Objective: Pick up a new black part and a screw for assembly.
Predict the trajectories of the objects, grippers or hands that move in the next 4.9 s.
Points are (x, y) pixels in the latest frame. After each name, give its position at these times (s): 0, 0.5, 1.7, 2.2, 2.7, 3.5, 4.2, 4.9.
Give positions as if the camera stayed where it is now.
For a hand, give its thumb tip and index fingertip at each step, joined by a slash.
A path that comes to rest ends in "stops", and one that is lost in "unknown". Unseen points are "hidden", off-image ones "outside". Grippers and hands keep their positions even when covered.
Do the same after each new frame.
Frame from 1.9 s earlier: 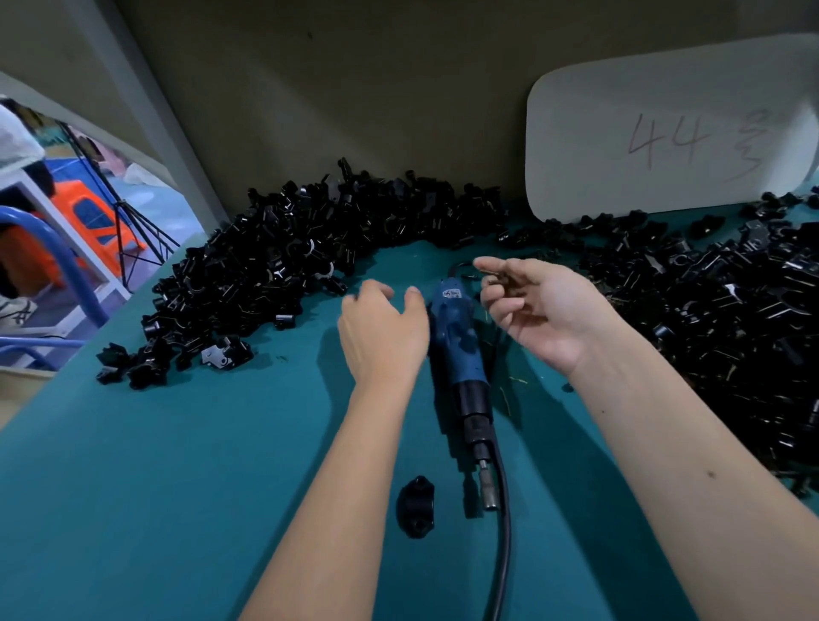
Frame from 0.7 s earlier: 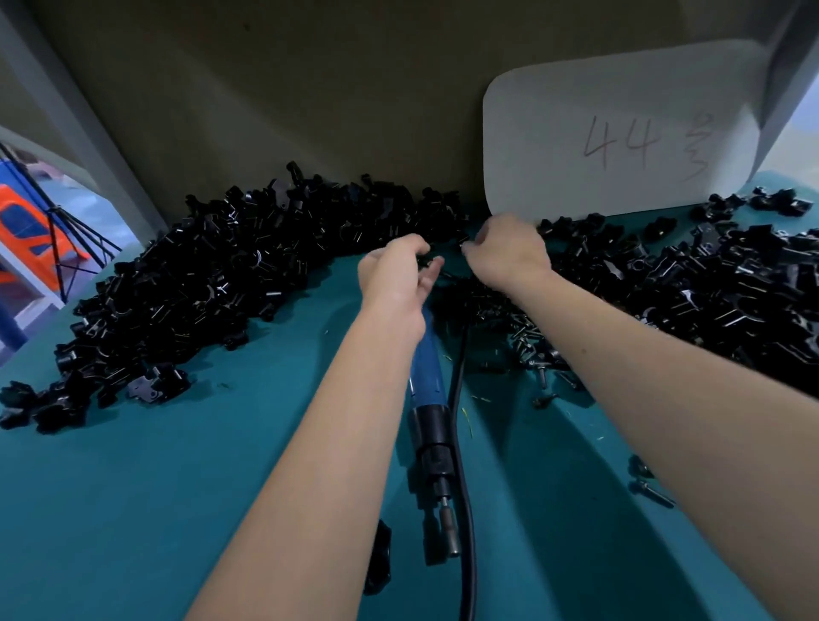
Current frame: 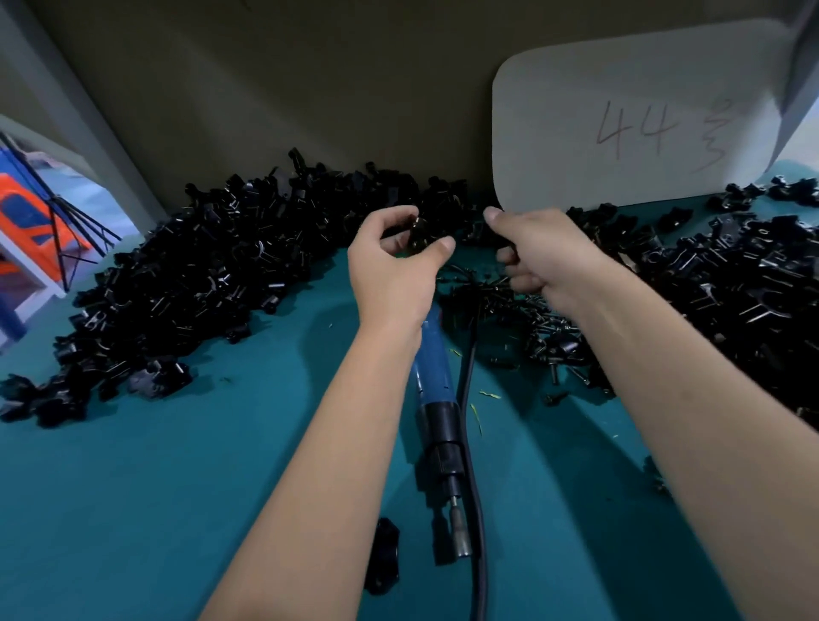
black clamp body: (420, 236) (407, 323) (415, 317) (430, 321) (433, 325) (429, 331) (438, 327) (429, 320)
black clamp cap: hidden (452, 308) (438, 315) (445, 312) (447, 316) (447, 326) (455, 327) (445, 319)
small metal screws: hidden hidden (494, 338) (505, 326) (506, 327) (506, 308) (463, 294) (493, 319)
left hand: (449, 243)/(420, 215) (429, 339)/(408, 304) (434, 322)/(413, 297) (442, 328)/(432, 304) (440, 327)/(434, 307) (434, 322)/(426, 310) (451, 333)/(437, 311) (434, 319)/(422, 310)
right hand: (486, 210)/(489, 232) (464, 317)/(456, 290) (436, 340)/(435, 289) (445, 332)/(448, 295) (450, 334)/(448, 299) (505, 310)/(499, 302) (464, 301)/(472, 298) (519, 335)/(473, 313)

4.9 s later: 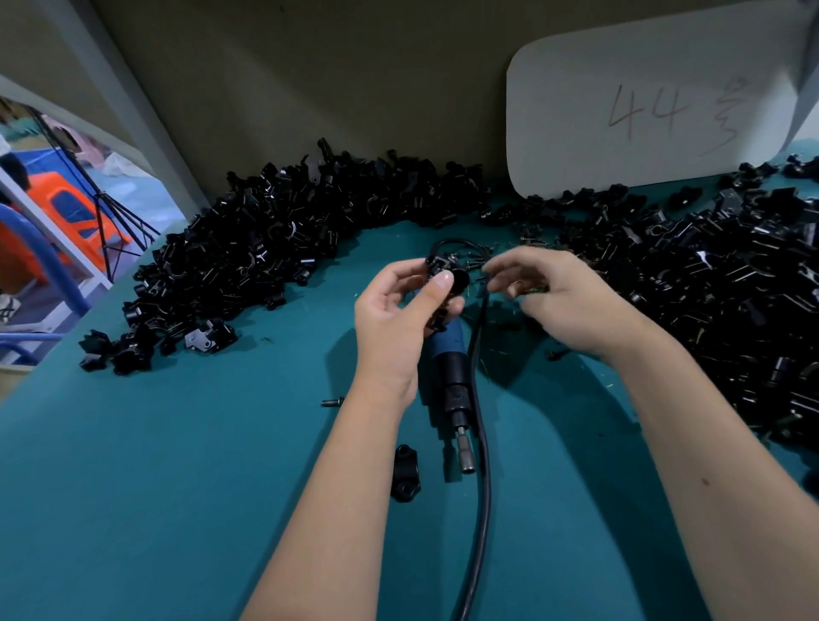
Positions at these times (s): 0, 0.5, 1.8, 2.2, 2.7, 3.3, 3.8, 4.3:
small metal screws: (502, 284) (493, 275) (494, 262) (454, 263) hidden hidden hidden hidden
left hand: (447, 280)/(437, 272) (439, 279)/(427, 270) (464, 294)/(447, 276) (464, 295)/(448, 274) (461, 288)/(447, 266) (461, 284)/(445, 266) (457, 286)/(443, 267) (449, 282)/(447, 275)
right hand: (525, 299)/(483, 278) (487, 286)/(506, 289) (499, 250)/(490, 255) (470, 268)/(463, 267) (462, 254)/(476, 266) (457, 245)/(471, 265) (462, 246)/(463, 262) (465, 247)/(461, 259)

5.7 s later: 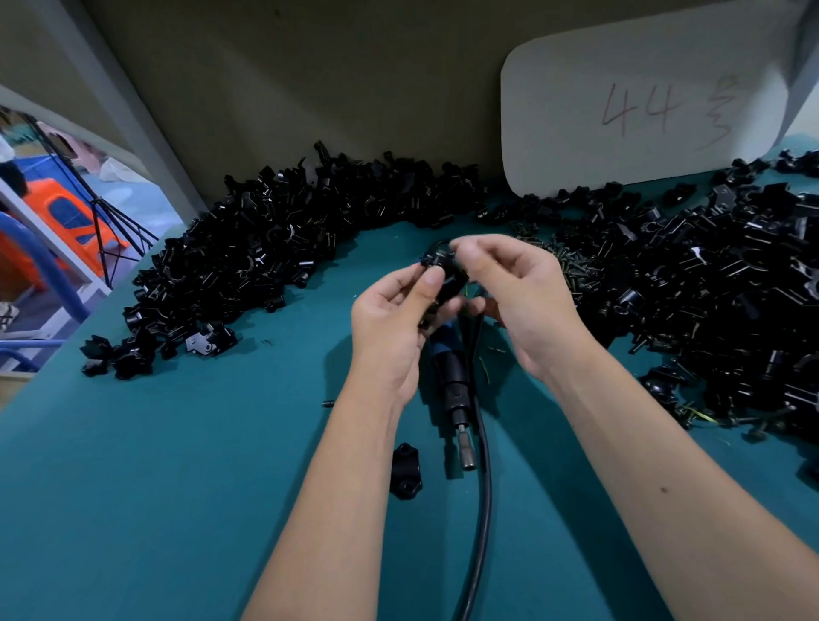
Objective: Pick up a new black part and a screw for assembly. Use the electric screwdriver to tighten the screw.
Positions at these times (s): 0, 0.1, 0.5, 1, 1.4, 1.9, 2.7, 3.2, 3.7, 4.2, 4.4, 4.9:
blue electric screwdriver: (450, 355) (450, 355) (450, 355) (450, 355) (440, 345) (477, 298) (584, 235) (628, 214) (628, 221) (624, 226) (621, 229) (620, 216)
black clamp body: (440, 273) (430, 273) (413, 295) (402, 280) (392, 295) (393, 316) (414, 339) (424, 347) stops
black clamp cap: (453, 275) (442, 274) (427, 278) (422, 278) hidden hidden hidden hidden hidden hidden hidden hidden
left hand: (439, 276)/(439, 272) (425, 270)/(429, 268) (418, 274)/(416, 285) (412, 261)/(411, 287) (385, 279)/(382, 300) (397, 295)/(382, 318) (429, 321)/(414, 334) (437, 334)/(416, 340) (439, 335)/(419, 340) (442, 324)/(416, 337) stops
right hand: (462, 249)/(452, 256) (449, 269)/(444, 257) (424, 285)/(427, 266) (414, 297)/(421, 268) (428, 278)/(450, 277) (461, 279)/(466, 287) (574, 171)/(571, 203) (586, 175)/(598, 202) (580, 196)/(596, 216) (577, 200)/(593, 221) (576, 203)/(592, 225) (569, 196)/(587, 216)

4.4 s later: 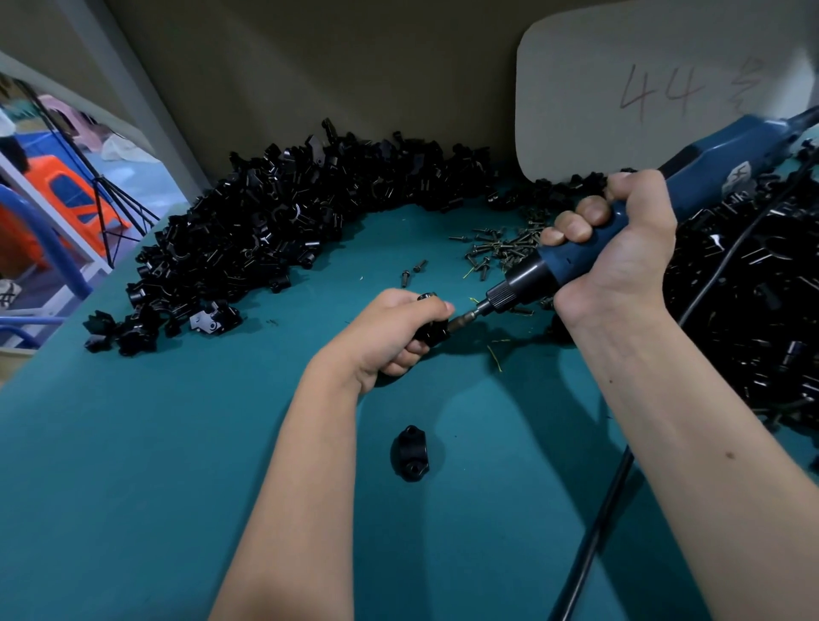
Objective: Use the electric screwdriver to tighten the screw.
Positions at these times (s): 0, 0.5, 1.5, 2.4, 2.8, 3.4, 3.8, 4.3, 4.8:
black clamp body: (431, 329) (432, 327) (405, 294) (436, 304) (439, 306) stops
left hand: (451, 308)/(426, 323) (450, 303)/(423, 322) (444, 290)/(402, 311) (457, 311)/(455, 314) (459, 312)/(442, 327) stops
right hand: (598, 184)/(614, 206) (591, 176)/(610, 196) (666, 154)/(652, 196) (638, 166)/(645, 196) (636, 161)/(643, 191) (627, 174)/(636, 199) (628, 177)/(637, 202) (623, 173)/(634, 201) (622, 173)/(630, 202)

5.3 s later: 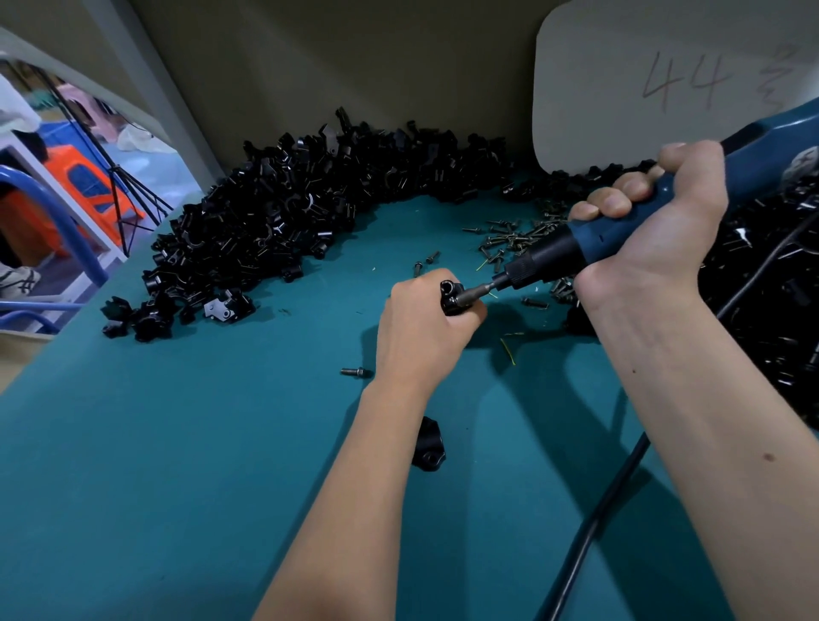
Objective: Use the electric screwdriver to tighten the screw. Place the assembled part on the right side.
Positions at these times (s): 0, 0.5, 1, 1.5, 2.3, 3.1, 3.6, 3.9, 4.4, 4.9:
blue electric screwdriver: (665, 200) (679, 197) (679, 177) (487, 307) (496, 316) stops
black clamp body: (452, 298) (454, 287) (370, 262) (383, 268) (545, 220) hidden hidden hidden hidden hidden
left hand: (474, 302)/(458, 312) (470, 272)/(454, 284) (417, 254)/(415, 271) (368, 249)/(387, 269) (553, 208)/(549, 226) (587, 226)/(612, 216) (480, 197)/(472, 175) (460, 204)/(466, 181) (475, 168)/(468, 164) (455, 144)/(469, 172)
right hand: (644, 156)/(657, 185) (666, 142)/(676, 173) (757, 63)/(695, 113) (456, 282)/(490, 256) (580, 179)/(575, 207) (649, 166)/(643, 170) (565, 198)/(550, 185) (566, 196)/(558, 183) (567, 206)/(544, 187) (650, 243)/(623, 206)

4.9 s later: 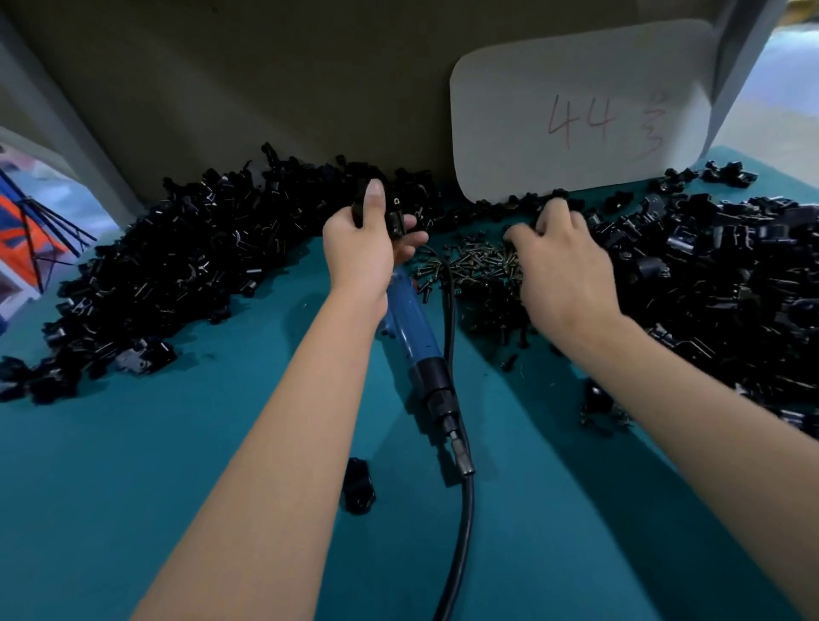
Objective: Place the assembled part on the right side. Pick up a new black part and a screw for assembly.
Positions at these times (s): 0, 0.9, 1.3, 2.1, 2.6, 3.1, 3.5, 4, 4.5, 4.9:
black clamp body: (386, 218) (361, 285) (372, 271) (382, 281) (367, 278) (368, 292) (378, 294) (393, 292) stops
black clamp cap: hidden (394, 263) (408, 275) (408, 236) (377, 262) (381, 279) (394, 281) (407, 287) stops
left hand: (370, 185)/(387, 210) (343, 275)/(368, 270) (375, 289)/(366, 273) (391, 303)/(386, 262) (377, 281)/(368, 263) (371, 281)/(376, 278) (379, 283)/(384, 282) (388, 281)/(391, 277) stops
right hand: (556, 270)/(531, 237) (399, 277)/(392, 244) (417, 261)/(413, 225) (418, 246)/(411, 237) (387, 270)/(380, 251) (384, 283)/(380, 261) (396, 296)/(394, 268) (528, 261)/(522, 262) (522, 278)/(515, 282) (496, 272)/(488, 277)

